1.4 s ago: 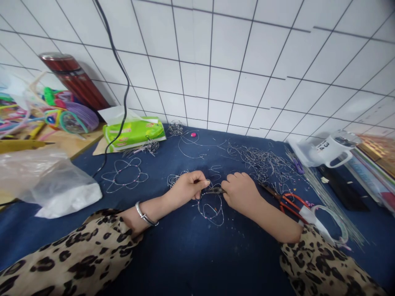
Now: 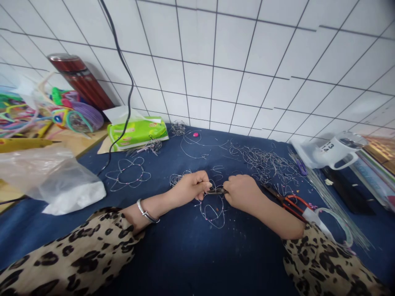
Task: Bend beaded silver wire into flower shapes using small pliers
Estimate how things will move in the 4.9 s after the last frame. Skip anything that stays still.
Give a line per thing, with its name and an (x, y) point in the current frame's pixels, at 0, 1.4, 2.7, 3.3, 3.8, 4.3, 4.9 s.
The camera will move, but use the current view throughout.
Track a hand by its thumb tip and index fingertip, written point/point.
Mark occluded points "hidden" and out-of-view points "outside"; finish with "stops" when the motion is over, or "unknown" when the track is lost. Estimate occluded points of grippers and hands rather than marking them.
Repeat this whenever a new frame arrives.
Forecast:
beaded silver wire flower: (212, 206) (213, 208) (214, 203) (217, 201) (218, 197) stops
left hand: (211, 184)/(208, 188) (212, 187)/(210, 191) (213, 185)/(212, 190) (215, 201)/(212, 180) (212, 187)/(213, 186) (209, 190)/(209, 189) (210, 189)/(209, 190)

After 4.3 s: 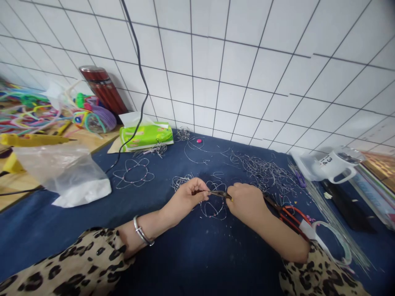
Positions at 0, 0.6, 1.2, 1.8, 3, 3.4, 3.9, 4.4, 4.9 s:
small metal pliers: (223, 194) (224, 194) (232, 186) (228, 191) (221, 196) stops
beaded silver wire flower: (214, 201) (213, 201) (213, 204) (213, 208) (211, 210) (212, 210) (211, 210) (211, 207) (210, 205)
right hand: (230, 196)/(233, 198) (231, 195)/(234, 197) (239, 186)/(242, 187) (237, 189)/(237, 190) (234, 194)/(232, 197) (232, 194)/(232, 198) (231, 195)/(232, 198) (231, 194)/(231, 197) (230, 191)/(231, 195)

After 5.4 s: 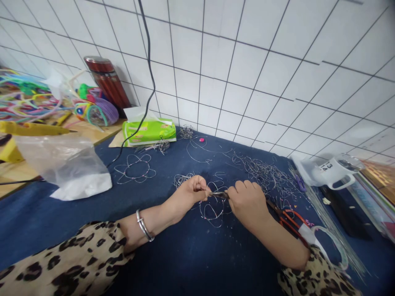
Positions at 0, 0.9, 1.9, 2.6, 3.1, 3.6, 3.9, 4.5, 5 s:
beaded silver wire flower: (214, 205) (213, 205) (213, 206) (212, 205) (212, 208) (211, 211) (210, 212) stops
right hand: (235, 192)/(235, 197) (235, 193)/(235, 197) (233, 195)/(235, 197) (231, 195)/(234, 197) (229, 201)/(233, 203) (231, 199)/(233, 200) stops

